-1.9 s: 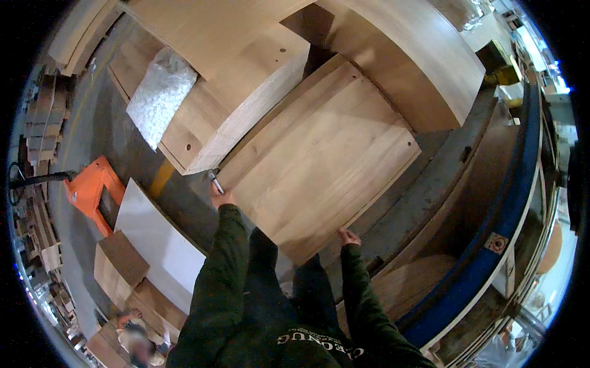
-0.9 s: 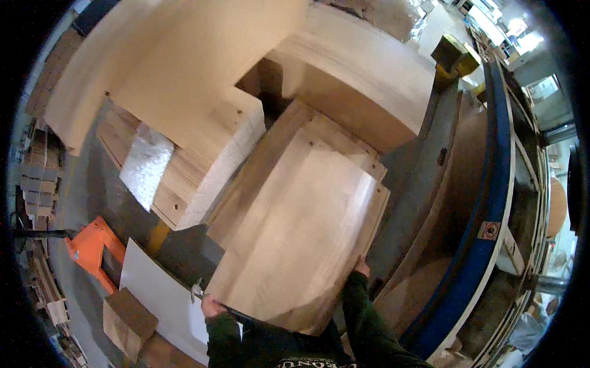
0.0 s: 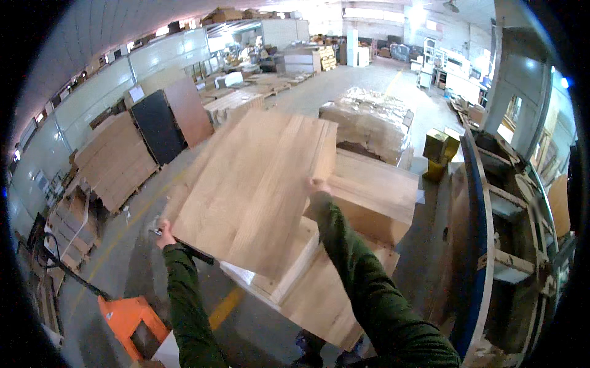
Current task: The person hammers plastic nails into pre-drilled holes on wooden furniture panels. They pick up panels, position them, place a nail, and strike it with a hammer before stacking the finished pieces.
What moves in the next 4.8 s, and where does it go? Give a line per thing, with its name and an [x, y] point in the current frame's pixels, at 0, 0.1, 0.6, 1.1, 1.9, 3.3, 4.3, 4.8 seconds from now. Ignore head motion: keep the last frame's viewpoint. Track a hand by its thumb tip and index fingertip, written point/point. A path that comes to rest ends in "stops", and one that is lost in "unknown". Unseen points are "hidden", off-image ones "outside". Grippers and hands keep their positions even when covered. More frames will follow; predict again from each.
claw hammer: [162, 234] [167, 226] [230, 312] [328, 326] [359, 332] [370, 306] [361, 307] [360, 306]
left hand: [161, 222]/[159, 226] [173, 215]/[169, 221] [241, 309]/[238, 303] [341, 329]/[340, 322] [364, 340]/[363, 339] [367, 310]/[364, 309] [366, 315]/[364, 316] [365, 315]/[363, 315]
right hand: [304, 178]/[307, 184] [290, 180]/[295, 182] [348, 299]/[341, 299] [381, 312]/[372, 311] [378, 300]/[377, 299] [385, 319]/[381, 317] [388, 307]/[384, 307] [379, 306]/[377, 305]

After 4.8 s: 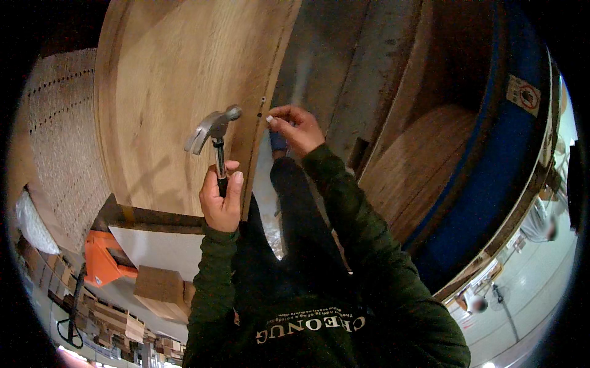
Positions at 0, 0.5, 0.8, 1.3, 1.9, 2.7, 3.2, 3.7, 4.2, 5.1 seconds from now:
claw hammer: [218, 149] [220, 151] [239, 154] [246, 141] [247, 146] [160, 217] [166, 270] [136, 360] hidden hidden
wooden furniture panel: [189, 97] [189, 97] [189, 97] [189, 97] [189, 97] [225, 111] [203, 155] [38, 256] hidden hidden
handful of white plastic nails: [282, 132] [272, 123] hidden hidden hidden hidden hidden hidden hidden hidden
left hand: [236, 175]/[233, 169] [233, 174]/[231, 169] [236, 176]/[235, 168] [240, 160]/[235, 161] [238, 162]/[231, 160] [162, 206]/[167, 216] [167, 261]/[165, 260] [135, 358]/[131, 348] unknown
right hand: [273, 121]/[270, 115] [263, 120]/[266, 112] [275, 121]/[281, 108] [289, 142]/[284, 133] [289, 130]/[284, 126] [274, 169]/[275, 168] [309, 159]/[306, 160] [260, 225]/[261, 226] unknown

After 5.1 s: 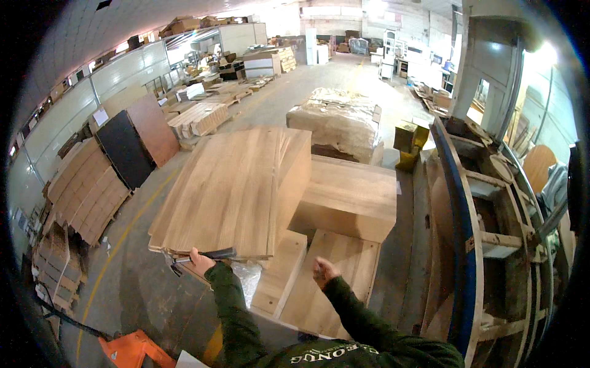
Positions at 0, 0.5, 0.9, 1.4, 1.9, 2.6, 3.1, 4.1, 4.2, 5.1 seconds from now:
claw hammer: [189, 259] [190, 211] [256, 166] [255, 158] [266, 164] [250, 262] [283, 304] [330, 310] [329, 310] [347, 331]
handful of white plastic nails: hidden hidden hidden hidden hidden hidden [321, 309] [325, 318] [324, 320] hidden
left hand: [188, 246]/[188, 250] [209, 229]/[204, 221] [251, 176]/[246, 176] [253, 173]/[249, 170] [259, 173]/[255, 168] [252, 278]/[257, 265] [296, 317]/[298, 308] [322, 317]/[323, 306] [322, 318]/[322, 308] [347, 339]/[342, 331]
right hand: [318, 259]/[319, 264] [335, 293]/[333, 296] [267, 227]/[278, 228] [263, 230]/[274, 225] [267, 227]/[274, 223] [338, 293]/[333, 286] [361, 286]/[311, 288] [358, 294]/[315, 295] [355, 295]/[316, 297] [354, 333]/[347, 337]

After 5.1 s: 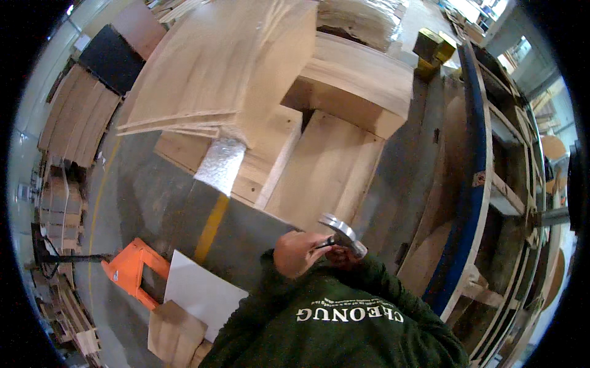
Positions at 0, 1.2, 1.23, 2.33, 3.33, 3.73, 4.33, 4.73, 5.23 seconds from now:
claw hammer: [332, 240] [343, 218] [342, 217] [358, 191] [336, 183] [336, 186] stops
handful of white plastic nails: hidden [370, 191] [369, 191] hidden [373, 208] [373, 211] [372, 211] hidden hidden
white plastic nail: hidden hidden hidden hidden [371, 210] [371, 208] [370, 207] [367, 203] [361, 195]
left hand: [330, 250]/[326, 239] [347, 233]/[345, 230] [347, 231]/[345, 228] [353, 202]/[350, 194] [337, 196]/[332, 192] stops
right hand: [340, 241]/[331, 244] [365, 188]/[367, 187] [365, 188]/[366, 186] [365, 224]/[363, 221] [376, 207]/[371, 203] [376, 205]/[369, 204] [374, 203]/[367, 204] [371, 200]/[366, 200] [363, 196]/[363, 193]

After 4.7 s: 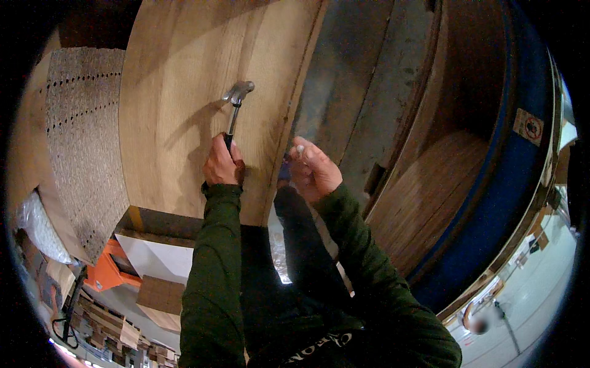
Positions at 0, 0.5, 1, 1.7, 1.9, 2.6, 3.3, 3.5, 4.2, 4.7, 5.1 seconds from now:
claw hammer: [234, 112] [236, 115] [236, 116] [229, 113] [226, 123] [259, 140] [263, 141] [263, 144] [146, 227] [189, 259] [154, 365]
wooden furniture panel: [212, 106] [212, 106] [212, 106] [212, 106] [212, 106] [212, 106] [212, 106] [212, 106] [212, 117] [255, 168] [141, 295]
white plastic nail: [300, 149] [287, 120] [285, 120] [284, 116] [281, 118] [281, 118] hidden hidden hidden hidden hidden
left hand: [233, 143]/[223, 136] [232, 145]/[223, 136] [233, 144]/[224, 135] [231, 142]/[220, 132] [231, 153]/[220, 143] [255, 173]/[246, 157] [256, 173]/[247, 155] [255, 173]/[246, 156] [166, 214]/[163, 215] [201, 261]/[197, 254] [175, 367]/[163, 357]
right hand: [308, 146]/[295, 141] [292, 124]/[292, 116] [289, 126]/[291, 118] [286, 123]/[288, 114] [284, 127]/[292, 111] [279, 139]/[289, 127] [279, 138]/[288, 127] [278, 140]/[284, 131] [301, 147]/[301, 149] [343, 169]/[336, 165] [357, 192]/[330, 168]

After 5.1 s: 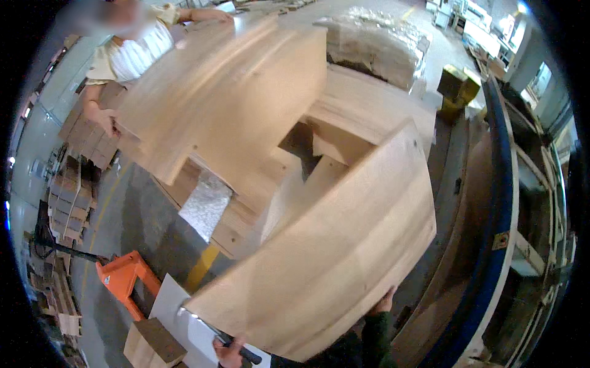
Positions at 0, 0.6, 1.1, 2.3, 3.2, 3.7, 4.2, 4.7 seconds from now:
claw hammer: [216, 332] [134, 262] [139, 220] [243, 124] [281, 288] [267, 198] [183, 221] [144, 229]
wooden furniture panel: [332, 253] [196, 196] [171, 117] [175, 105] [175, 105] [175, 105] [175, 105] [170, 114]
left hand: [240, 340]/[232, 332] [152, 270]/[146, 262] [138, 216]/[145, 213] [251, 146]/[253, 151] [275, 303]/[274, 298] [267, 227]/[263, 230] [193, 239]/[193, 239] [161, 230]/[145, 216]
right hand: [392, 286]/[379, 279] [331, 191]/[326, 199] [284, 145]/[287, 142] [366, 327]/[372, 324] [315, 297]/[308, 293] [330, 305]/[328, 300] [326, 300]/[320, 293] [320, 298]/[314, 292]

